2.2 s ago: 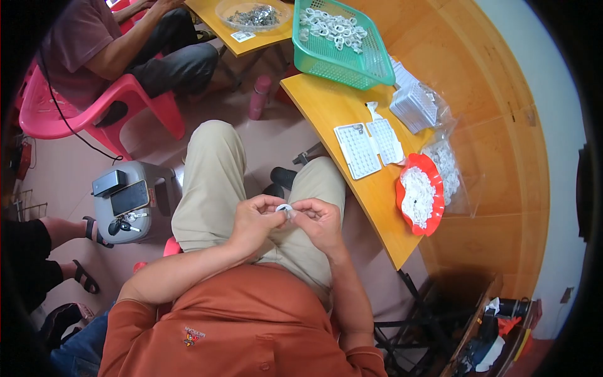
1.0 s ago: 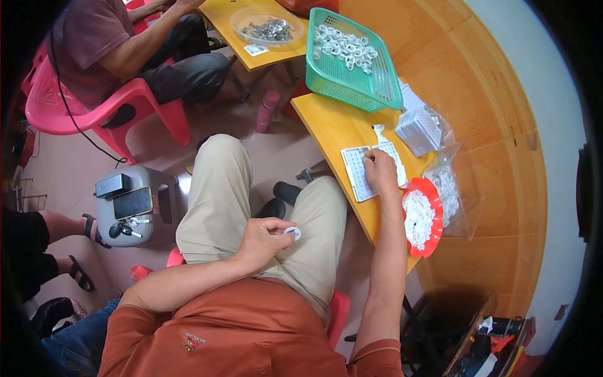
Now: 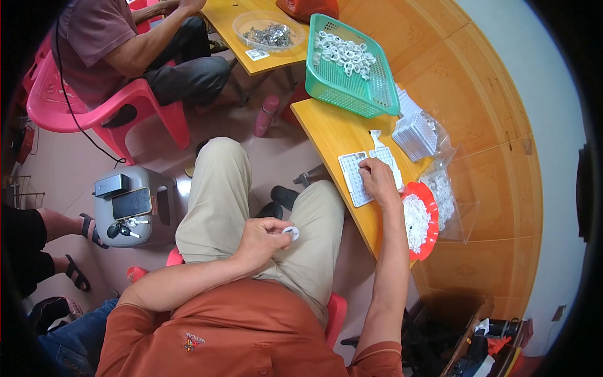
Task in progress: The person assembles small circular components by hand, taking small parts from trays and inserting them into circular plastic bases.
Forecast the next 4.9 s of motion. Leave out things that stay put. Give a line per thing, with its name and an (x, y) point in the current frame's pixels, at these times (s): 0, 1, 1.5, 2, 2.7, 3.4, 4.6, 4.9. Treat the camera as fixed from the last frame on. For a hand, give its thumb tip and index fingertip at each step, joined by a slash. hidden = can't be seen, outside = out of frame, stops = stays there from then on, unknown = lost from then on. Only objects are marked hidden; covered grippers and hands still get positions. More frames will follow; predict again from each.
small metal button cell: hidden (327, 207) (292, 231) (291, 232) (290, 232) hidden hidden hidden
right hand: (363, 170)/(364, 167) (323, 212)/(325, 205) (296, 236)/(296, 230) stops

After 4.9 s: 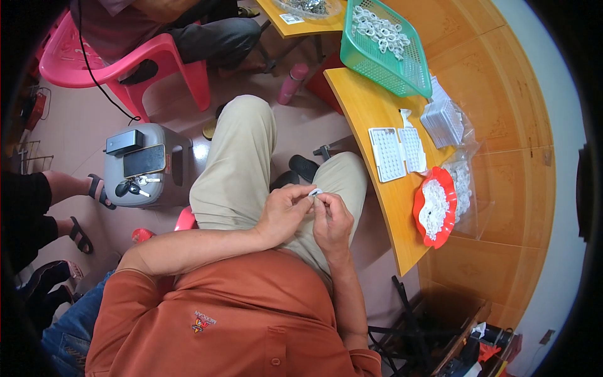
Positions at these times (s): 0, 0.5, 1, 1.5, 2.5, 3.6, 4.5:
white circular plastic base: (316, 193) (314, 195) (317, 193) (317, 195) (319, 193) (322, 201) (322, 204)
left hand: (309, 199)/(314, 189) (309, 203)/(312, 192) (312, 198)/(317, 189) (314, 197)/(318, 190) (317, 195)/(321, 190) (321, 200)/(325, 193) (323, 201)/(326, 195)
right hand: (318, 203)/(321, 197) (317, 202)/(320, 199) (320, 198)/(322, 192) (320, 199)/(319, 194) (321, 200)/(319, 194) (428, 205)/(431, 201) (428, 205)/(428, 204)

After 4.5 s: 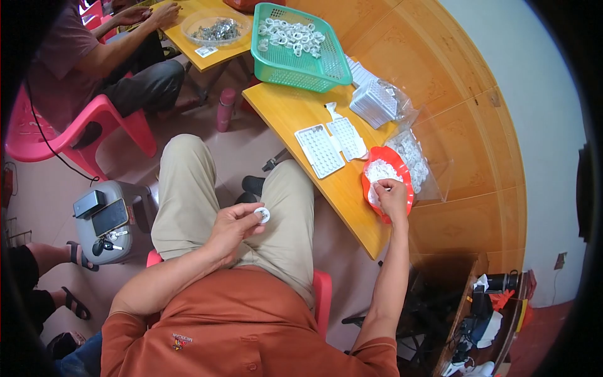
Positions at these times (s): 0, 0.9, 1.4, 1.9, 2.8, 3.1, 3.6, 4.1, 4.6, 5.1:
small white plastic insert: hidden (302, 202) (275, 212) (270, 214) (265, 214) (266, 215) (265, 217) (265, 216) hidden hidden
right hand: (376, 185)/(377, 185) (307, 205)/(304, 200) (280, 214)/(277, 207) (273, 217)/(272, 207) (271, 215)/(269, 210) stops

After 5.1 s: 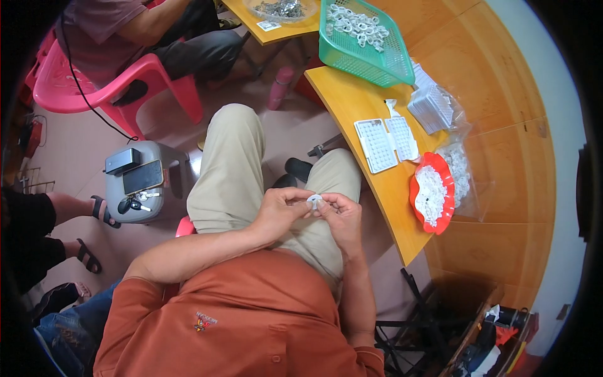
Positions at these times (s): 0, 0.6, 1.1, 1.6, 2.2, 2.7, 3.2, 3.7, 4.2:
white circular plastic base: (315, 201) (316, 202) (352, 198) (436, 182) (489, 171) hidden hidden hidden hidden
left hand: (312, 204)/(316, 198) (313, 206)/(316, 197) (313, 200)/(314, 197) (310, 197)/(312, 194) (304, 191)/(306, 188) (304, 189)/(304, 186) (304, 187)/(305, 185) (298, 180)/(300, 178) (294, 173)/(298, 168)
right hand: (319, 201)/(317, 199) (321, 206)/(319, 199) (356, 201)/(357, 196) (440, 186)/(439, 183) (491, 175)/(489, 174) (490, 170)/(488, 169) (470, 128)/(468, 127) (380, 47)/(383, 46) (362, 50)/(367, 47)

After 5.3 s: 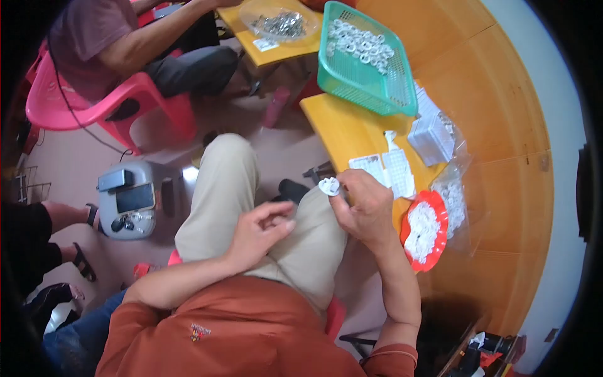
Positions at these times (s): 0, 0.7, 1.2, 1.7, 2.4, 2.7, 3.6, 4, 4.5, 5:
white circular plastic base: (329, 187) (303, 246) (303, 241) (303, 243) (308, 246) (309, 247) (303, 247) (301, 249) stops
left hand: (291, 227)/(290, 210) (293, 255)/(301, 239) (293, 242)/(297, 238) (292, 239)/(303, 235) (297, 248)/(306, 242) (299, 251)/(306, 245) (296, 245)/(303, 238) (299, 249)/(304, 242) stops
right hand: (337, 189)/(343, 179) (307, 249)/(315, 239) (302, 249)/(310, 239) (309, 247)/(310, 240) (318, 247)/(314, 242) (322, 245)/(314, 243) (305, 254)/(309, 234) (301, 259)/(306, 238) (326, 255)/(334, 240) (415, 231)/(419, 223)

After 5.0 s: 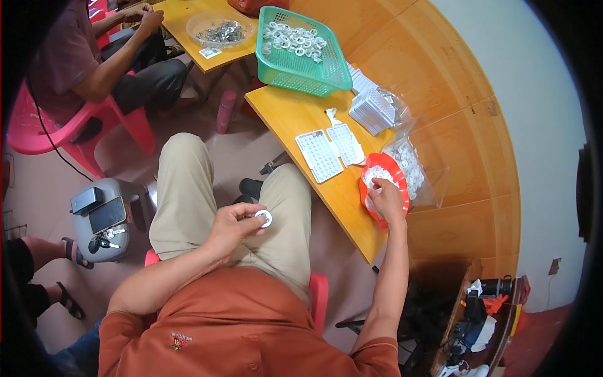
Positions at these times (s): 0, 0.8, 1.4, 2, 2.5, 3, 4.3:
right hand: (373, 189)/(375, 182) (369, 186)/(367, 182) (375, 173)/(376, 174) (315, 137)/(320, 133) (316, 135)/(318, 134) (313, 135)/(318, 135) (317, 167)/(317, 161)

